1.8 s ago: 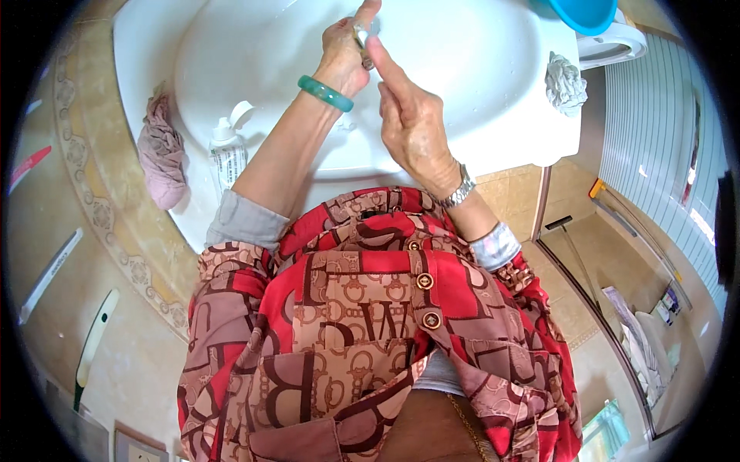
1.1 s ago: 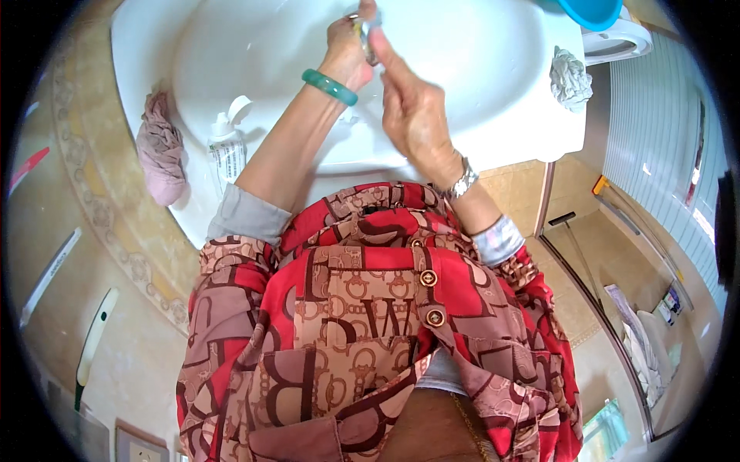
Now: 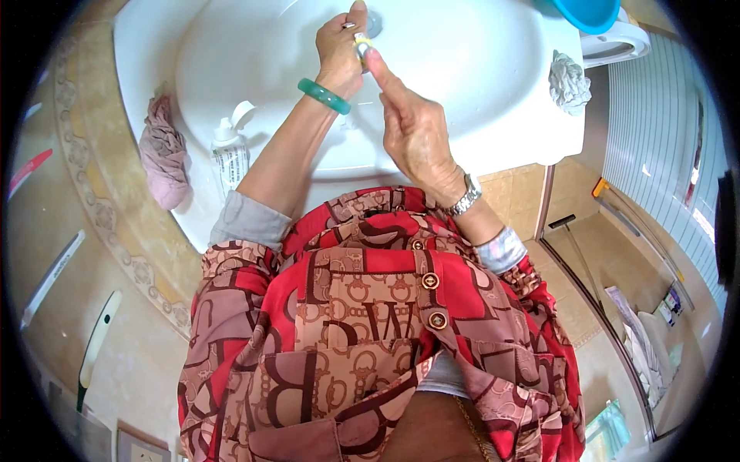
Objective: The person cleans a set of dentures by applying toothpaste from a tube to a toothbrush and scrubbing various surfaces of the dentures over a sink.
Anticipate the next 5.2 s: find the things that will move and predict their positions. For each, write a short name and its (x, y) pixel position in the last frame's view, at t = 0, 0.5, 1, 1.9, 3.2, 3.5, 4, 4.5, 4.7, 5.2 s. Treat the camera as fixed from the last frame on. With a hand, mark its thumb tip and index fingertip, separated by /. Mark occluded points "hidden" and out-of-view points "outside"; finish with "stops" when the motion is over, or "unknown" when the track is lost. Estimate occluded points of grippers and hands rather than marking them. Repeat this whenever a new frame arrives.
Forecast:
silver bangle: (357, 40) (355, 39) (367, 43) (365, 39) (350, 40) (353, 42) (347, 39) (338, 25) (347, 44) (348, 29)
toothbrush with yellow bristles: (371, 59) (371, 59) (393, 58) (375, 60) (365, 61) (367, 56) (396, 49) (416, 84) (412, 88) (410, 66)
left hand: (364, 2)/(362, 20) (359, 2)/(365, 24) outside/(364, 22) (371, 1)/(368, 31) (357, 6)/(352, 31) (358, 1)/(361, 26) (354, 3)/(359, 21) (332, 17)/(326, 10) (341, 32)/(341, 24) (365, 12)/(366, 23)
right hand: (393, 96)/(374, 49) (391, 97)/(371, 53) (399, 102)/(393, 52) (388, 95)/(377, 50) (391, 97)/(371, 51) (390, 93)/(369, 48) (401, 75)/(394, 32) (412, 74)/(406, 55) (411, 79)/(402, 62) (406, 76)/(405, 36)

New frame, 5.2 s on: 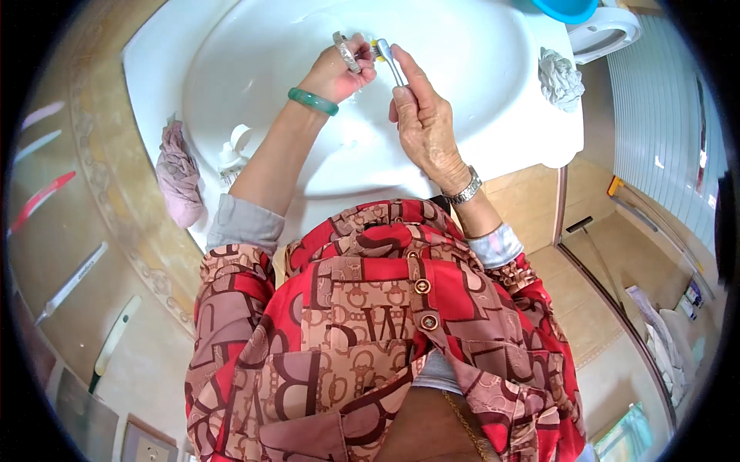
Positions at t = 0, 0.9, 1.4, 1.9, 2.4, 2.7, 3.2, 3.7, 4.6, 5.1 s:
silver bangle: (346, 52) (379, 57) (374, 50) (376, 57) (374, 65) (368, 64) (373, 68) (372, 69) (362, 60) (363, 61)
toothbrush with yellow bristles: (401, 83) (384, 64) (385, 79) (403, 90) (385, 81) (381, 83) (381, 76) (379, 75) (369, 75) (377, 78)
left hand: (359, 34)/(361, 45) (399, 42)/(396, 51) (387, 35)/(388, 48) (387, 16)/(380, 43) (378, 19)/(381, 51) (364, 19)/(371, 50) stops
right hand: (398, 93)/(394, 55) (398, 92)/(382, 52) (402, 106)/(388, 65) (405, 111)/(403, 63) (398, 113)/(387, 67) (398, 113)/(385, 68) (398, 112)/(380, 69) (396, 109)/(380, 67) (394, 114)/(371, 72) (395, 113)/(377, 73)

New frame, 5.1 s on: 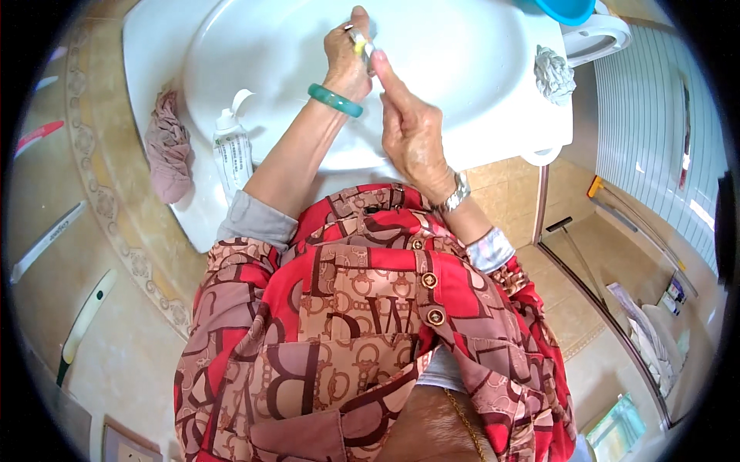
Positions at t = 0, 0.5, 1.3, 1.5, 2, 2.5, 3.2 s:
silver bangle: (360, 46) (352, 42) (363, 38) (358, 37) (360, 32) (359, 39) (328, 35)
toothbrush with yellow bristles: (375, 62) (371, 73) (398, 67) (391, 59) (372, 58) (373, 64) (393, 42)
left hand: (359, 7)/(367, 36) (356, 3)/(362, 33) outside/(367, 29) outside/(362, 23) outside/(364, 24) (370, 5)/(365, 36) (327, 4)/(331, 28)
right hand: (391, 100)/(376, 56) (394, 104)/(378, 59) (402, 99)/(399, 54) (401, 97)/(394, 48) (398, 100)/(380, 54) (396, 100)/(378, 56) (395, 52)/(387, 19)

